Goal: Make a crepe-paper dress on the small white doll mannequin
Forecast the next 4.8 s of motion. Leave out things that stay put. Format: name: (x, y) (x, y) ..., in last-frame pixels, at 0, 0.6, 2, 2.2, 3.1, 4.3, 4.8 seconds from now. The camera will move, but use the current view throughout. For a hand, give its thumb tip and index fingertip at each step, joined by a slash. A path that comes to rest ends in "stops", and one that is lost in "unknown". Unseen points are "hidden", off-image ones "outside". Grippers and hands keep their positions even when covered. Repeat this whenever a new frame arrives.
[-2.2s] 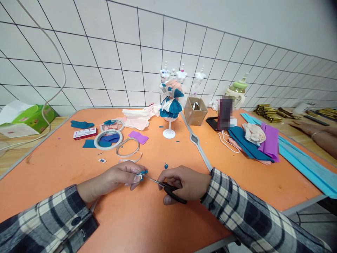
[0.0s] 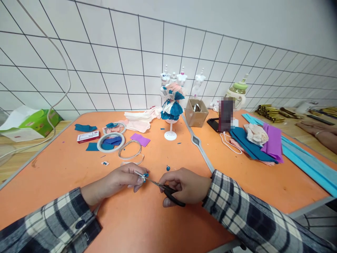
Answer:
black-handled scissors: (164, 188) (164, 176) (177, 152) stops
teal and cream crepe-paper bow: (143, 177) (142, 176) (144, 162) (147, 164) (145, 164) (147, 165) (149, 163)
left hand: (144, 182)/(137, 189) (143, 180)/(135, 189) (148, 166)/(148, 159) (151, 167)/(150, 162) (151, 168)/(148, 160) (151, 163)/(149, 169) (153, 161)/(148, 173)
right hand: (161, 211)/(161, 194) (161, 196)/(161, 183) (167, 163)/(166, 166) (190, 115)/(188, 115) (182, 132)/(181, 135) (152, 165)/(158, 168) (152, 174)/(150, 174)

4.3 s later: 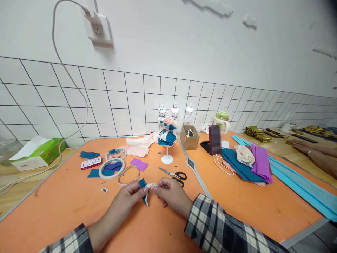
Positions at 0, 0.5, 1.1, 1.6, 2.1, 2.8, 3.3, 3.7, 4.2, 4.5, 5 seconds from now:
teal and cream crepe-paper bow: (146, 188) (148, 187) (149, 183) (149, 187) (154, 189) (158, 189) (157, 192) (157, 195) (156, 196) (153, 197) (152, 192)
left hand: (150, 186)/(148, 194) (152, 185)/(147, 197) (152, 192)/(149, 188) (154, 196)/(152, 189) (155, 199)/(150, 195) (152, 191)/(152, 186) (155, 196)/(153, 194) (156, 194)/(156, 196) (156, 194)/(155, 198) (156, 193)/(156, 191) (154, 193)/(152, 194)
right hand: (151, 189)/(156, 192) (151, 198)/(149, 199) (155, 193)/(155, 194) (159, 187)/(156, 187) (156, 191)/(155, 191) (156, 193)/(159, 193) (155, 198)/(157, 197) (156, 204)/(160, 203) (157, 187)/(158, 186) (155, 191)/(158, 190) (157, 189)/(160, 187)

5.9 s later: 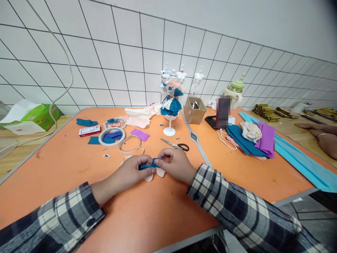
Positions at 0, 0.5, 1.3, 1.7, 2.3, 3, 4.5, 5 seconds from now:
teal and cream crepe-paper bow: (153, 167) (151, 166) (145, 155) (150, 163) (152, 167) (153, 166) (189, 109) (182, 82)
left hand: (158, 169)/(154, 172) (156, 168)/(151, 171) (150, 155)/(152, 159) (156, 165)/(148, 171) (155, 166)/(156, 161) (153, 158)/(150, 161) unknown
right hand: (155, 162)/(159, 163) (155, 160)/(155, 153) (154, 157)/(157, 155) (155, 159)/(157, 160) (155, 159)/(156, 159) (156, 157)/(159, 152) (186, 112)/(187, 111) (182, 85)/(180, 85)

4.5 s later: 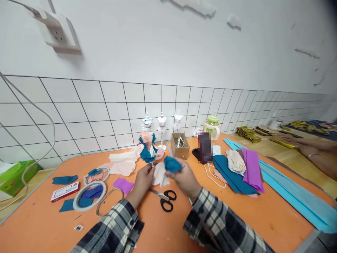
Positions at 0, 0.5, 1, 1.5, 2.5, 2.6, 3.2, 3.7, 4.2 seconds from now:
teal and cream crepe-paper bow: (166, 169) (158, 143) (160, 145) (175, 137) (118, 225) (118, 229) outside outside (106, 231)
small white mannequin in teal crepe dress: hidden (153, 152) (155, 155) (154, 153) (114, 194) (114, 200) (95, 247) outside outside
right hand: (162, 176)/(165, 169) (157, 147)/(158, 143) (160, 148)/(161, 149) (170, 141)/(169, 141) (116, 227)/(117, 224) (115, 236)/(112, 237) outside outside (106, 241)/(109, 234)

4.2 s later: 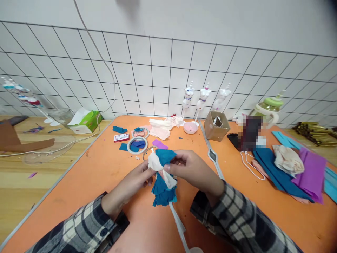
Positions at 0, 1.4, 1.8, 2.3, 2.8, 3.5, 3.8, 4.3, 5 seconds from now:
teal and cream crepe-paper bow: (163, 167) (159, 166) (160, 168) (162, 170) (164, 170) (163, 171) (160, 169) (156, 169) (157, 169)
small white mannequin in teal crepe dress: (163, 186) (160, 182) (159, 186) (160, 186) (161, 188) (159, 188) stops
left hand: (161, 166)/(158, 172) (160, 170)/(161, 161) (160, 169)/(162, 164) (161, 171)/(164, 166) (163, 173)/(165, 169) (164, 174)/(165, 170) (161, 170)/(163, 173) (157, 170)/(161, 169) (158, 173)/(159, 172)
right hand: (164, 172)/(164, 169) (160, 168)/(164, 166) (161, 171)/(164, 164) (164, 173)/(166, 174) (167, 172)/(167, 174) (165, 172)/(166, 174) (163, 174)/(163, 175) (157, 173)/(163, 175) (159, 171)/(164, 172)

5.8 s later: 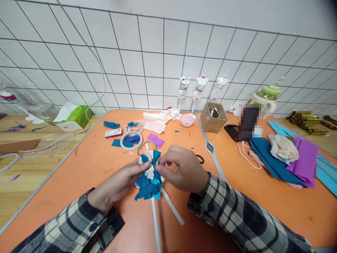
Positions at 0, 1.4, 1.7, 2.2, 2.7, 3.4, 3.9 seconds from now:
teal and cream crepe-paper bow: (151, 164) (153, 164) (151, 164) (150, 173) (155, 170) (156, 167) (153, 168)
small white mannequin in teal crepe dress: (150, 182) (150, 185) (146, 185) (150, 192) (153, 190) (154, 185) (149, 185)
left hand: (152, 163)/(155, 163) (154, 162)/(154, 167) (152, 162)/(156, 165) (153, 180)/(159, 173) (155, 167)/(161, 162) (153, 165)/(157, 156) (160, 173)/(159, 160)
right hand: (157, 166)/(160, 166) (157, 172)/(156, 175) (149, 191)/(152, 192) (161, 188)/(160, 187) (159, 168)/(164, 169) (168, 161)/(160, 159) (161, 167)/(161, 169)

